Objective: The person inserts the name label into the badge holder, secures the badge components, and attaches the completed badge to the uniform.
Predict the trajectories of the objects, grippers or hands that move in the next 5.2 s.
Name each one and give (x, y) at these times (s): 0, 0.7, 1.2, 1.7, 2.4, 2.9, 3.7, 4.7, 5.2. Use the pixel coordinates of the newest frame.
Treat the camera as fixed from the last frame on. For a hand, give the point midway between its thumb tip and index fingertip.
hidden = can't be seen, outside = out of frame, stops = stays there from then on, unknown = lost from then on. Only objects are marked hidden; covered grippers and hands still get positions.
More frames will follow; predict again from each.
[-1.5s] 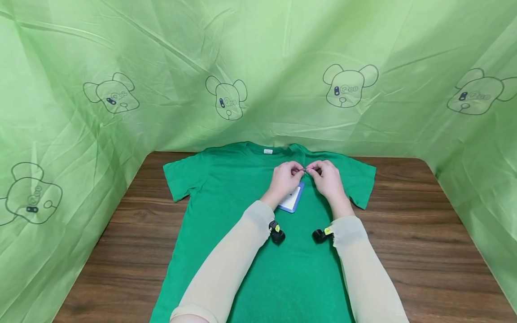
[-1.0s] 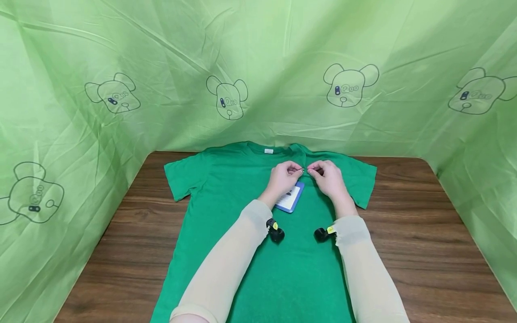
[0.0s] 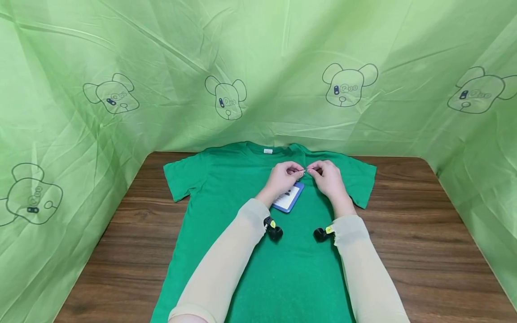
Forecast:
blue badge holder with white name card and metal clip: (288, 196) (288, 195) (287, 195) (287, 195) (290, 196) (302, 197) (314, 196) stops

